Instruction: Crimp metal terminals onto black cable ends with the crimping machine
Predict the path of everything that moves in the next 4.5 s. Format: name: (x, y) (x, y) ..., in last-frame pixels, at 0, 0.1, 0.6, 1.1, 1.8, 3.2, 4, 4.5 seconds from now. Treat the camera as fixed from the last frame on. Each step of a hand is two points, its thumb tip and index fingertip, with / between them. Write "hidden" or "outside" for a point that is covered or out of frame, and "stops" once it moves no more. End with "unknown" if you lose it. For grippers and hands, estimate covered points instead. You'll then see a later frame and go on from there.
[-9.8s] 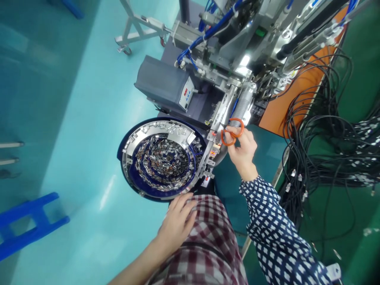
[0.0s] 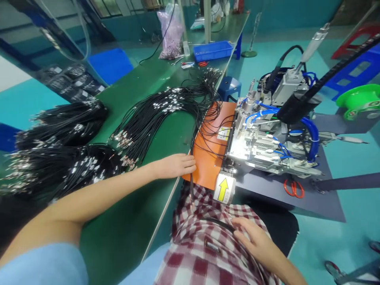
single black cable with connector: hidden hidden hidden (220, 155) (214, 159) (212, 191) (227, 187) (233, 185)
left hand: (191, 168)/(195, 170) (199, 171)/(204, 171) (209, 181)/(208, 183) (215, 158)/(215, 158) (209, 156)/(211, 157) (209, 190)/(212, 192) (225, 188)/(226, 191) (234, 184)/(235, 189)
right hand: (236, 232)/(230, 223) (242, 231)/(235, 220) (246, 198)/(241, 195) (244, 203)/(239, 200) (243, 204)/(239, 202) (253, 200)/(249, 196) (243, 191)/(240, 190) (241, 187)/(240, 185)

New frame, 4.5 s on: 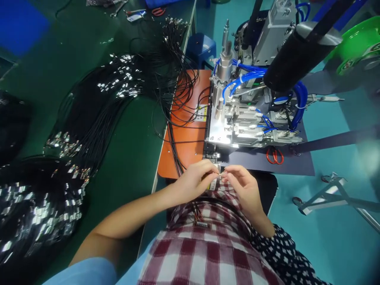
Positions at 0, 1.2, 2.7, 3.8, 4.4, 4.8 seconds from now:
left hand: (217, 174)/(219, 178) (214, 172)/(217, 175) (221, 174)/(218, 176) (217, 175)/(215, 172) stops
right hand: (226, 174)/(225, 172) (225, 172)/(223, 173) (216, 177)/(217, 183) (219, 169)/(220, 174) (224, 173)/(221, 167) (224, 175)/(221, 168)

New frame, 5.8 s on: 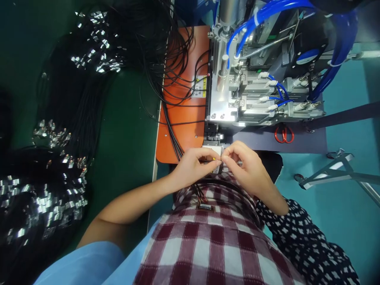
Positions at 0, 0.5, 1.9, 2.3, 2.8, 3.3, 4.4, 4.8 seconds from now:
single black cable with connector: (218, 160) (215, 155) (214, 137) stops
left hand: (221, 163)/(222, 164) (220, 153)/(217, 157) (210, 137)/(213, 140) (210, 138)/(217, 137) (211, 137)/(218, 136) (212, 138)/(217, 136) (213, 138)/(214, 138) (212, 137)/(214, 138)
right hand: (224, 156)/(226, 162) (222, 157)/(222, 156) (225, 136)/(226, 140) (224, 135)/(226, 140) (224, 135)/(226, 140) (224, 135)/(226, 140) (224, 136)/(225, 140) (220, 134)/(220, 134)

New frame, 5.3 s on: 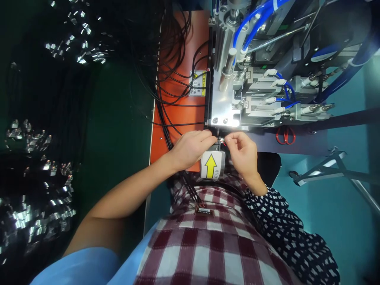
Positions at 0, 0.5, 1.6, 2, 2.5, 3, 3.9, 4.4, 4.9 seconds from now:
single black cable with connector: (216, 140) (217, 139) (217, 141) (220, 140) (220, 141) (220, 141) (201, 141) stops
left hand: (212, 142)/(214, 142) (211, 142)/(215, 141) (212, 145)/(216, 140) (215, 145)/(218, 141) (214, 146)/(218, 140) (213, 146)/(218, 140) (181, 152)/(194, 137) stops
right hand: (227, 137)/(226, 141) (225, 145)/(225, 147) (224, 136)/(225, 143) (227, 135)/(225, 141) (227, 137)/(225, 146) (229, 137)/(225, 144) (230, 136)/(226, 142) (246, 147)/(240, 150) (244, 152)/(239, 155)

